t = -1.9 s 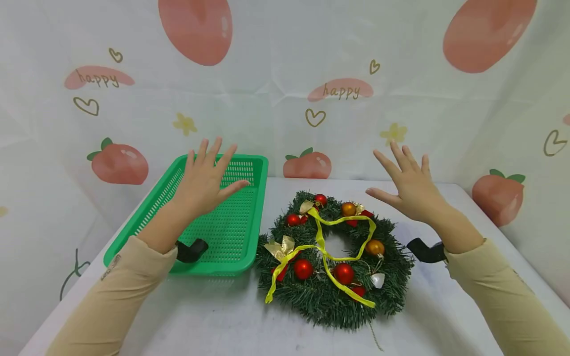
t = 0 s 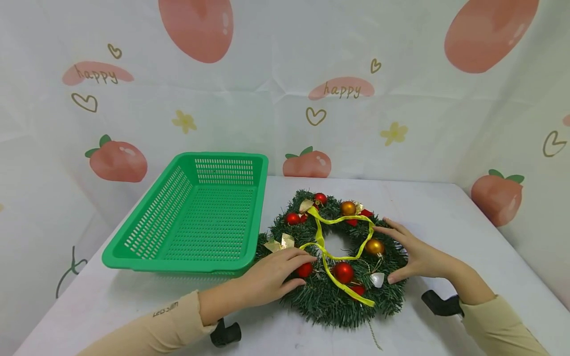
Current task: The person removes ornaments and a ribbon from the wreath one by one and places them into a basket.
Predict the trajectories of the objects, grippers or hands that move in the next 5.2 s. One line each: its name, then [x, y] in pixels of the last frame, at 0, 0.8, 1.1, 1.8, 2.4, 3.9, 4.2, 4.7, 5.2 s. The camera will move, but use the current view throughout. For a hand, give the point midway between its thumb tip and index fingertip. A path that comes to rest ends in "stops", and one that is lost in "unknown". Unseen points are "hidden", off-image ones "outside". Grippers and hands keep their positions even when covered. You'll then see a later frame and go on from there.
red ball ornament: [304, 269] [303, 266] [302, 259] [265, 204] [232, 180] [195, 182] [205, 192] stops
left hand: [310, 273] [308, 269] [307, 262] [267, 208] [229, 181] [190, 175] [193, 171] [239, 187] [290, 230]

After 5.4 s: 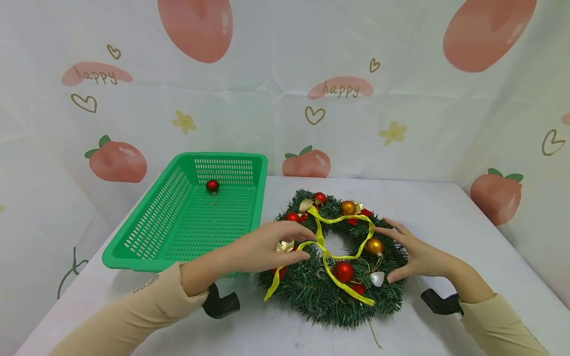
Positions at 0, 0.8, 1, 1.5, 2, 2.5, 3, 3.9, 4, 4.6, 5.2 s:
red ball ornament: [343, 272] [343, 272] [343, 272] [343, 272] [342, 272] [345, 270] [340, 266] [312, 251] [307, 248] [283, 230] [252, 202]
left hand: [308, 250] [342, 277] [345, 276] [345, 274] [345, 274] [347, 271] [342, 267] [312, 253] [308, 251] [281, 233] [249, 203]

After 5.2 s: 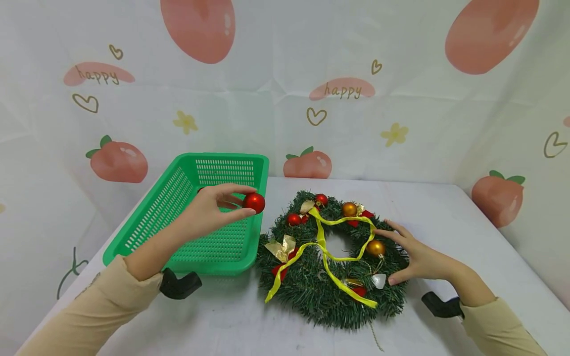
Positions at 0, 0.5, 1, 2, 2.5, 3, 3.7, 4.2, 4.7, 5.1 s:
red ball ornament: [254, 203] [240, 193] [231, 184] [223, 183] [220, 185] [216, 180] [217, 196] stops
left hand: [251, 204] [237, 193] [228, 184] [221, 182] [216, 183] [210, 176] [231, 177] [273, 196] [309, 203] [318, 199]

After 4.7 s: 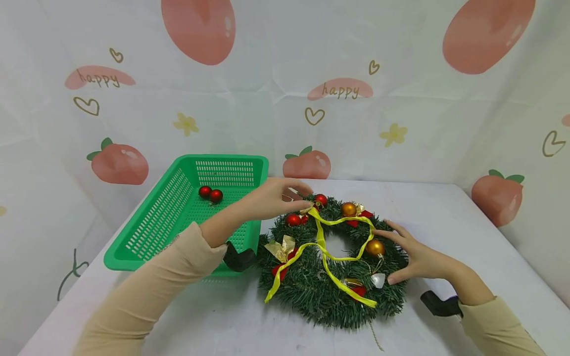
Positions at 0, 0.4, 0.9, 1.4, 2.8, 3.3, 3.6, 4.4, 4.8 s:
red ball ornament: [293, 220] [293, 220] [293, 220] [293, 220] [295, 213] [290, 207] [283, 205] [255, 195] [240, 189]
left hand: [308, 202] [317, 198] [310, 210] [305, 218] [304, 207] [294, 203] [287, 201] [254, 189] [240, 182]

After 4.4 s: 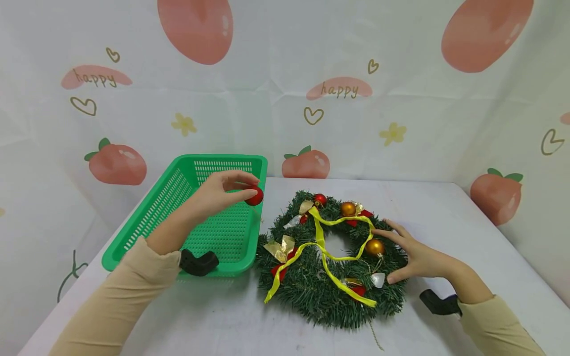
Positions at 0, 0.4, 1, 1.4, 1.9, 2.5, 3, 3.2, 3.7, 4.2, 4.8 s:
red ball ornament: [254, 196] [239, 189] [232, 186] [231, 183] [230, 181] [236, 201] stops
left hand: [253, 189] [238, 182] [230, 178] [230, 175] [228, 172] [225, 168] [255, 174] [279, 189] [332, 235] [367, 250] [376, 248]

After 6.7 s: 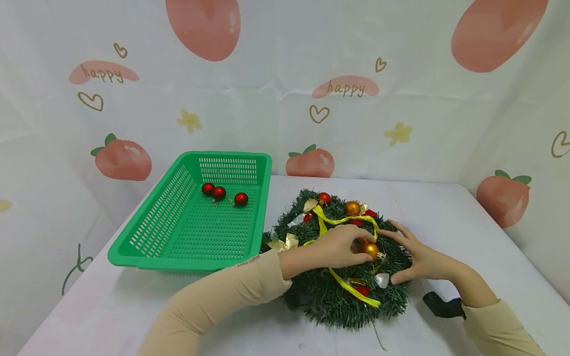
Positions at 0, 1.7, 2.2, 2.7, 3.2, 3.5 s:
gold ball ornament: [370, 250] [283, 214] [251, 192] [236, 183] [227, 182] [225, 184]
left hand: [372, 253] [281, 215] [247, 193] [232, 183] [224, 181] [222, 182]

